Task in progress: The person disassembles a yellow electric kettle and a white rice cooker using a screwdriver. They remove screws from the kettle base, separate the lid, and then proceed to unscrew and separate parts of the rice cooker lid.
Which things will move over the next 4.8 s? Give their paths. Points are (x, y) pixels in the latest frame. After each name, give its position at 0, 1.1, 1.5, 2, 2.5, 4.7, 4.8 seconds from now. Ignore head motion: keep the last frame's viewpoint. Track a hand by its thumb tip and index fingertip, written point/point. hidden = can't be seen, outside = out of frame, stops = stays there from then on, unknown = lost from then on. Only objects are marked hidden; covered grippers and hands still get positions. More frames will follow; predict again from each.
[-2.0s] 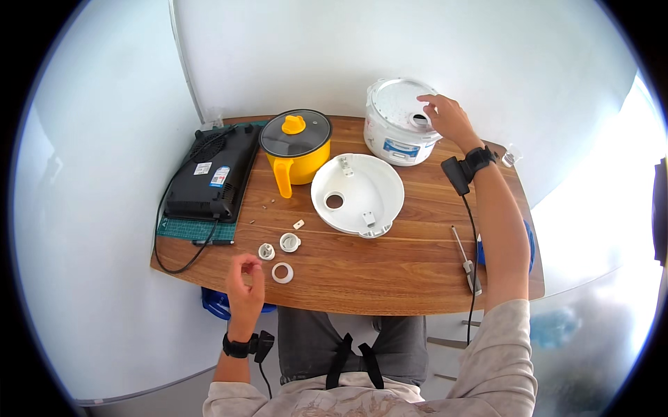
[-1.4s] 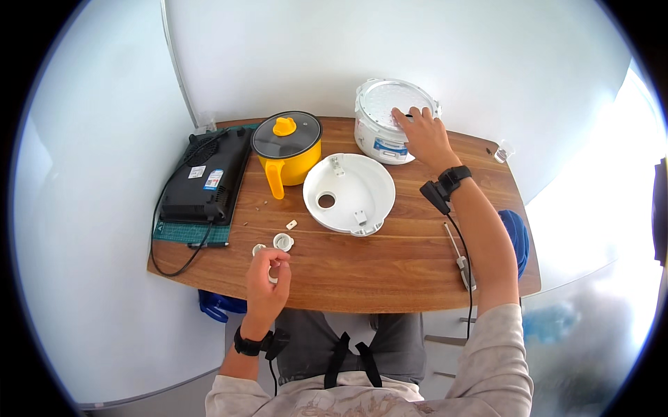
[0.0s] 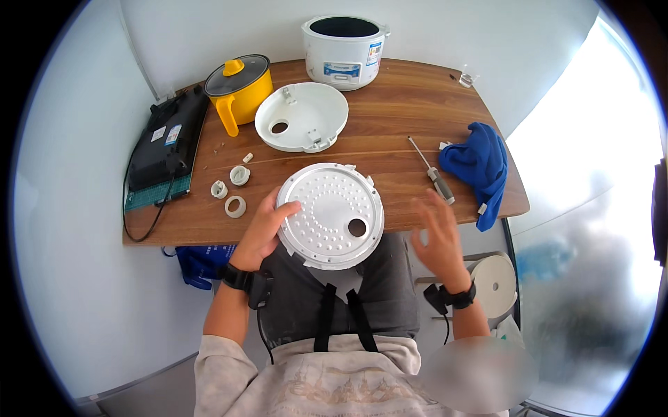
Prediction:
gray-handled screwdriver: (433, 174) (433, 174) (433, 174) (440, 171) (436, 189) (397, 153) (399, 154)
right hand: (420, 227)/(416, 203) outside (442, 194)/(447, 178) (446, 188)/(456, 177) (459, 187)/(462, 187) (385, 125)/(409, 127) (388, 124)/(411, 127)

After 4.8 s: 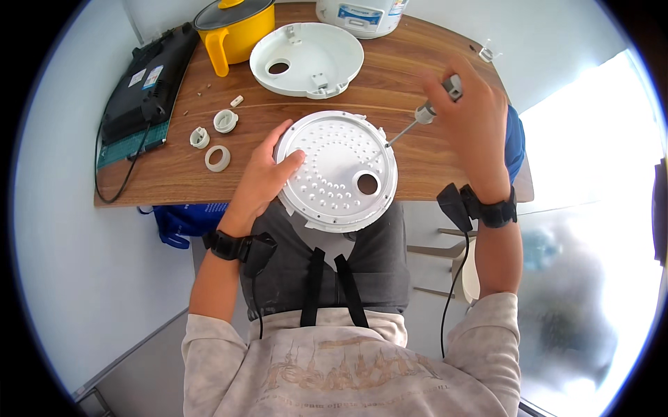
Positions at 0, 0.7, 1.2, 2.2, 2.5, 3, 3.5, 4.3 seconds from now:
gray-handled screwdriver: (425, 114) (414, 117) (418, 118) (414, 123) (417, 119) (416, 115) stops
right hand: (421, 77)/(446, 86) (414, 89)/(436, 88) (416, 89)/(439, 90) (414, 103)/(440, 95) (425, 101)/(444, 91) (421, 101)/(442, 83) (428, 101)/(449, 76) (427, 96)/(454, 82)

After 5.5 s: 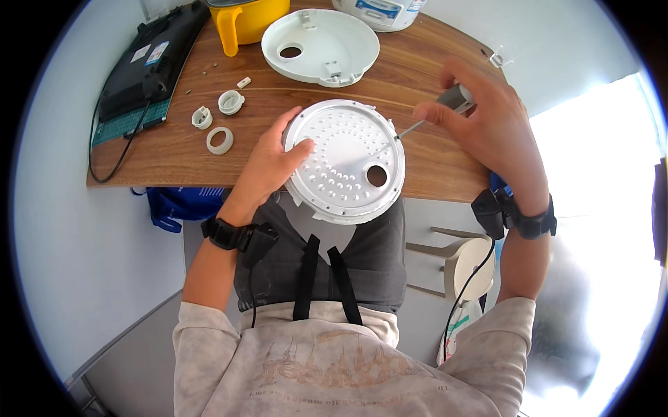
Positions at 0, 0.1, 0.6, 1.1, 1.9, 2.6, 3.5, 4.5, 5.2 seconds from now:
gray-handled screwdriver: (435, 113) (434, 115) (434, 116) (435, 113) (427, 108) (437, 110) (434, 115) (443, 128) (443, 131)
right hand: (435, 103)/(453, 88) (437, 102)/(455, 87) (438, 101)/(460, 85) (436, 97)/(456, 79) (449, 103)/(456, 65) (459, 98)/(473, 77) (454, 107)/(473, 81) (428, 127)/(429, 108) (394, 135)/(404, 137)

